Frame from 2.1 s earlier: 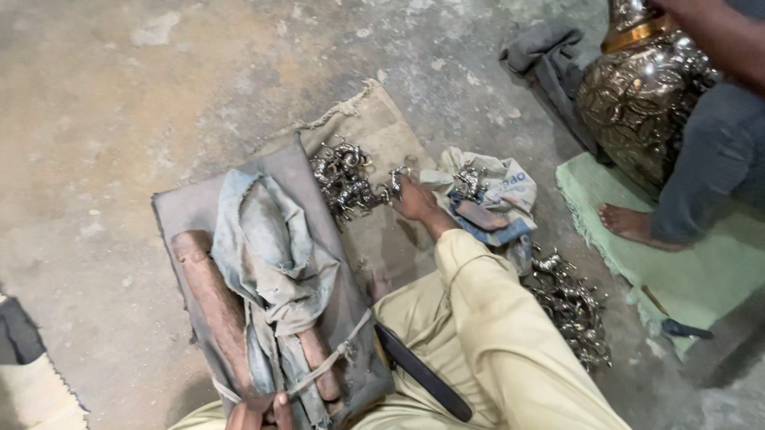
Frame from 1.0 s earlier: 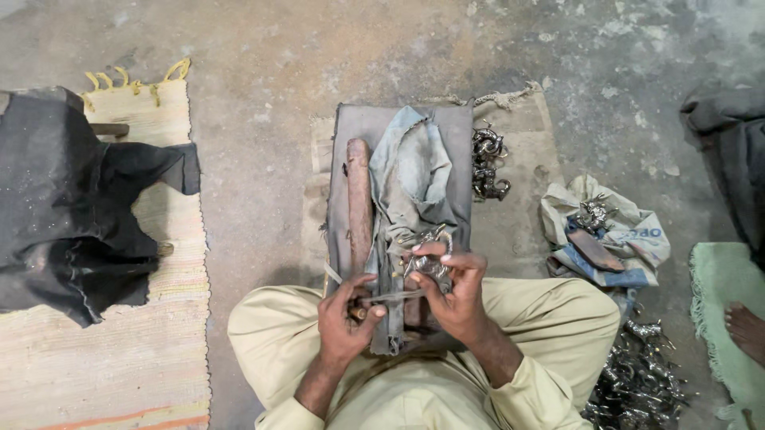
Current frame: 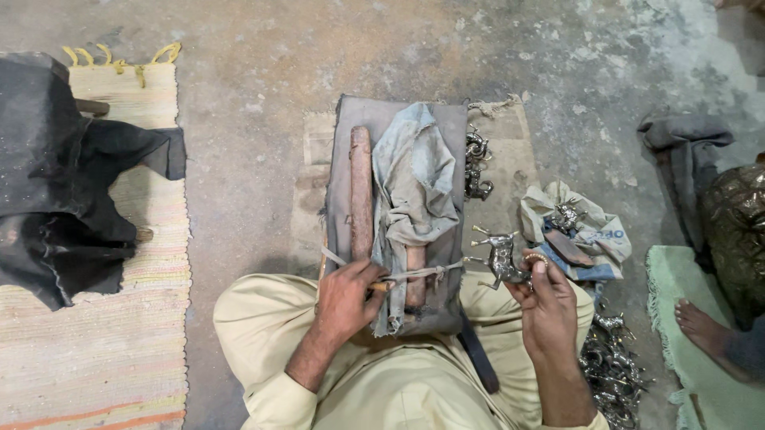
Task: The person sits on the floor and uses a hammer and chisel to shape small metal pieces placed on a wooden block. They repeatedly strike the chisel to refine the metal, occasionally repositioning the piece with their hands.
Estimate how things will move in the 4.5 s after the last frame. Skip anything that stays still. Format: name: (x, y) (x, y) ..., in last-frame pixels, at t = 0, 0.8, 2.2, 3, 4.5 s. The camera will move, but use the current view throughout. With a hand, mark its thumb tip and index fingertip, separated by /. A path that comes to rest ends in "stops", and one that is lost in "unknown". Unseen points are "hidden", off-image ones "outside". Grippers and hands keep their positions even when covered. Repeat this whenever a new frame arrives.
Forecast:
shiny metal animal figurine: (502, 258) (399, 238) (404, 242) (399, 248) (401, 255)
small orange-brown chisel: (377, 285) (377, 304) (423, 302) (350, 219) hidden
thin grey cloth strap: (404, 276) (397, 284) (373, 263) (375, 247) (362, 255)
left hand: (378, 292)/(381, 274) (371, 305)/(383, 281) (419, 299)/(426, 281) (367, 224)/(357, 222) (304, 221)/(301, 190)
right hand: (538, 265)/(525, 254) (430, 254)/(423, 246) (433, 227)/(425, 245) (423, 235)/(428, 251) (424, 245)/(428, 263)

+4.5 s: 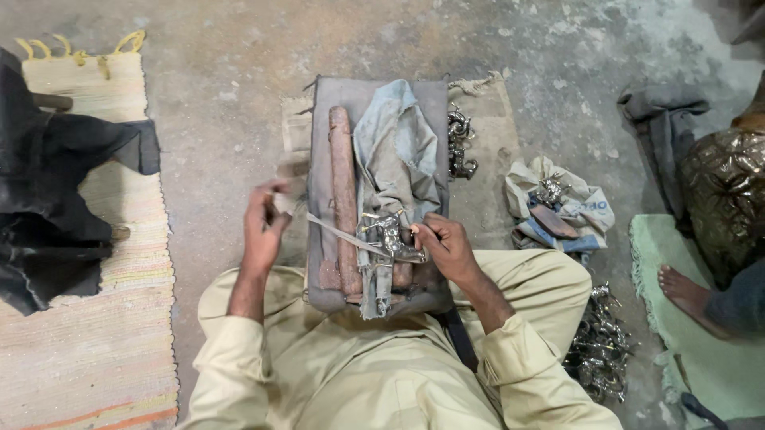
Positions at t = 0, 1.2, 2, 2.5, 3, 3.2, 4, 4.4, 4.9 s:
shiny metal animal figurine: (392, 238) (404, 236) (417, 227) (408, 226) (405, 241) stops
dark wooden mallet stick: (463, 342) (463, 342) (463, 342) (463, 342) (463, 342) (476, 315) (472, 252) (475, 242) (471, 241)
small orange-brown chisel: hidden hidden hidden hidden hidden (294, 228) (341, 208) stops
thin grey cloth strap: (353, 240) (344, 235) (347, 234) (340, 233) (344, 228) (327, 222) stops
left hand: (292, 209)/(286, 177) (328, 222)/(329, 221) (350, 198)/(348, 192) (341, 200)/(341, 190) (322, 211)/(322, 205) (309, 222)/(307, 212) (355, 217)/(347, 198) (362, 209)/(356, 199) (360, 209)/(352, 203)
right hand: (415, 227)/(421, 245) (407, 235)/(407, 245) (408, 237)/(413, 248) (405, 239)/(411, 251) (436, 282)/(442, 260) (446, 301)/(450, 270) (456, 268)/(444, 262) (452, 258)/(441, 255) (450, 258)/(439, 257)

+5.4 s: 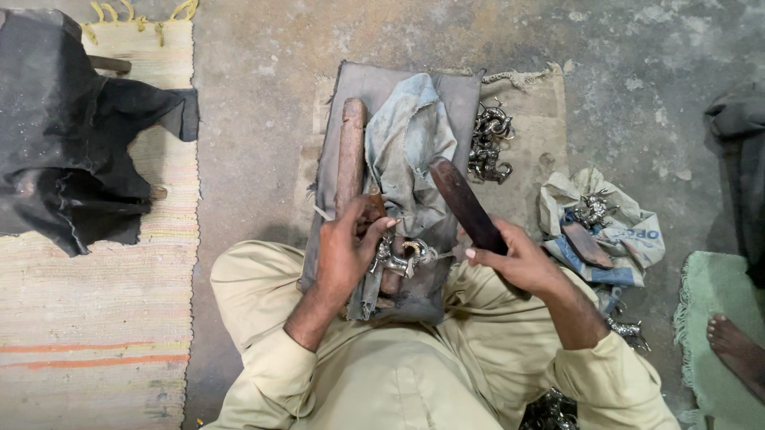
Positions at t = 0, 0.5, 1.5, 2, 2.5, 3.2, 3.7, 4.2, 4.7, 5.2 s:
dark wooden mallet stick: (476, 223) (469, 171) (460, 164) (448, 149) (447, 149) (438, 150) (446, 170) (431, 178) (444, 122) (405, 101)
left hand: (389, 220)/(374, 200) (394, 221)/(381, 205) (395, 219)/(381, 197) (393, 220)/(381, 202) (393, 224)/(379, 209) (392, 226)/(378, 214) (394, 229)/(383, 218) (389, 224)/(374, 203) (388, 223)/(371, 205) (389, 225)/(373, 212)
right hand: (465, 251)/(462, 234) (490, 179)/(481, 158) (493, 172)/(481, 150) (491, 168)/(478, 144) (499, 172)/(483, 151) (497, 170)/(480, 146) (493, 179)/(479, 155) (461, 204)/(465, 173) (490, 161)/(468, 136) (472, 157)/(459, 135)

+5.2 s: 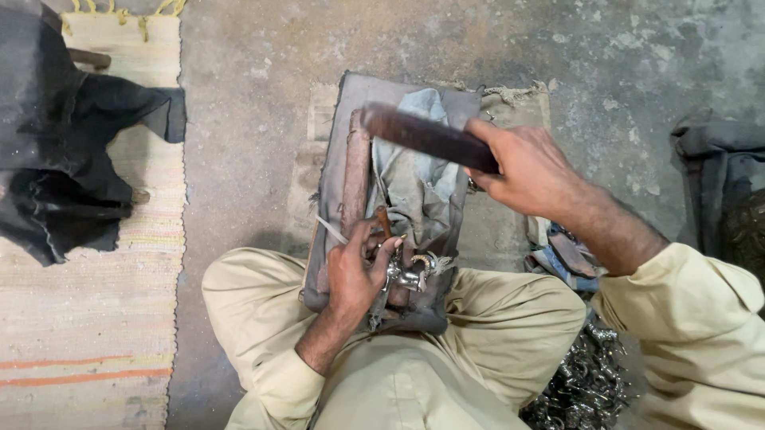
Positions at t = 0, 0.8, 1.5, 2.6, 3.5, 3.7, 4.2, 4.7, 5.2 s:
dark wooden mallet stick: (460, 146) (490, 205) (498, 201) (499, 217) (513, 210) (501, 235) (484, 227) (488, 191) (491, 188)
small orange-brown chisel: (385, 226) (406, 227) (407, 228) (404, 233) (404, 236) (386, 228) (395, 217) stops
left hand: (395, 241)/(379, 227) (404, 244)/(404, 216) (402, 246)/(405, 217) (399, 247)/(404, 218) (397, 249)/(403, 221) (386, 239)/(386, 212) (402, 232)/(388, 207) (400, 234)/(386, 213) (398, 231)/(381, 214)
right hand: (480, 178)/(469, 157) (486, 212)/(486, 195) (497, 217)/(498, 194) (496, 226)/(499, 203) (506, 229)/(508, 210) (499, 246)/(499, 226) (471, 249)/(482, 230) (491, 206)/(477, 178) (489, 199)/(476, 174)

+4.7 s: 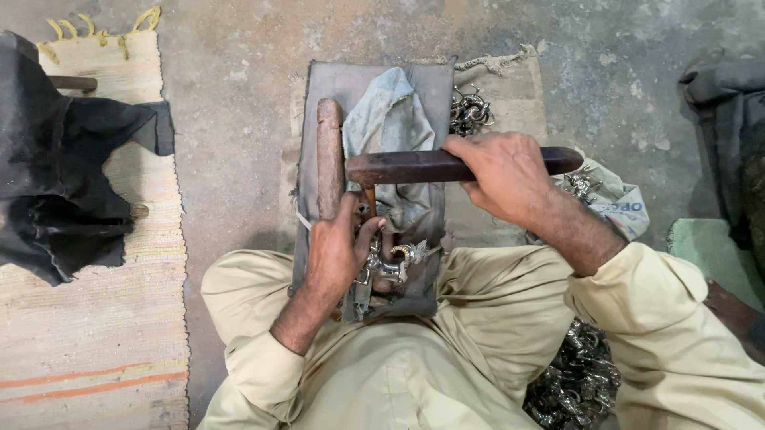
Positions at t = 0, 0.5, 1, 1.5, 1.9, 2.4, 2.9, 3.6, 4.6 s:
dark wooden mallet stick: (464, 165) (467, 162) (443, 149) (447, 143) (448, 150) (450, 146) (449, 142) (448, 138) (466, 183)
small orange-brown chisel: (371, 204) (369, 207) (357, 206) (356, 203) (361, 205) (366, 207) (367, 208) (366, 208) (335, 197)
left hand: (380, 219)/(363, 200) (377, 217)/(358, 201) (370, 220)/(349, 201) (365, 218)/(349, 193) (370, 220)/(352, 194) (372, 224)/(359, 195) (369, 226)/(359, 197) (372, 225)/(361, 196) (345, 214)/(341, 191)
right hand: (469, 181)/(450, 153) (466, 173)/(451, 148) (448, 164)/(441, 140) (448, 161)/(429, 134) (451, 165)/(429, 139) (455, 161)/(439, 138) (458, 164)/(444, 142) (463, 165)/(449, 149) (464, 208)/(467, 190)

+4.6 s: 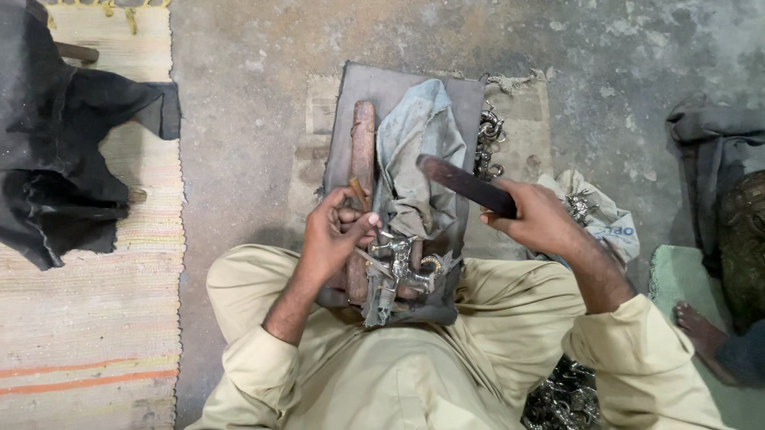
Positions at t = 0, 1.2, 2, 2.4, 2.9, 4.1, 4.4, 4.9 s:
dark wooden mallet stick: (490, 197) (507, 240) (523, 224) (520, 227) (511, 238) (480, 259) (483, 233) (498, 188)
small orange-brown chisel: (362, 199) (432, 228) (430, 228) (430, 229) (428, 231) (390, 209) (390, 227) (381, 237)
left hand: (372, 217)/(368, 194) (426, 245)/(437, 214) (422, 244)/(436, 216) (420, 243)/(437, 215) (415, 245)/(434, 218) (401, 227)/(386, 204) (402, 236)/(385, 217) (393, 233)/(376, 221)
right hand: (486, 220)/(490, 204) (501, 249)/(512, 234) (502, 247)/(512, 235) (498, 246)/(511, 234) (503, 249)/(517, 227) (464, 278)/(464, 263) (470, 251)/(479, 236) (493, 190)/(480, 175)

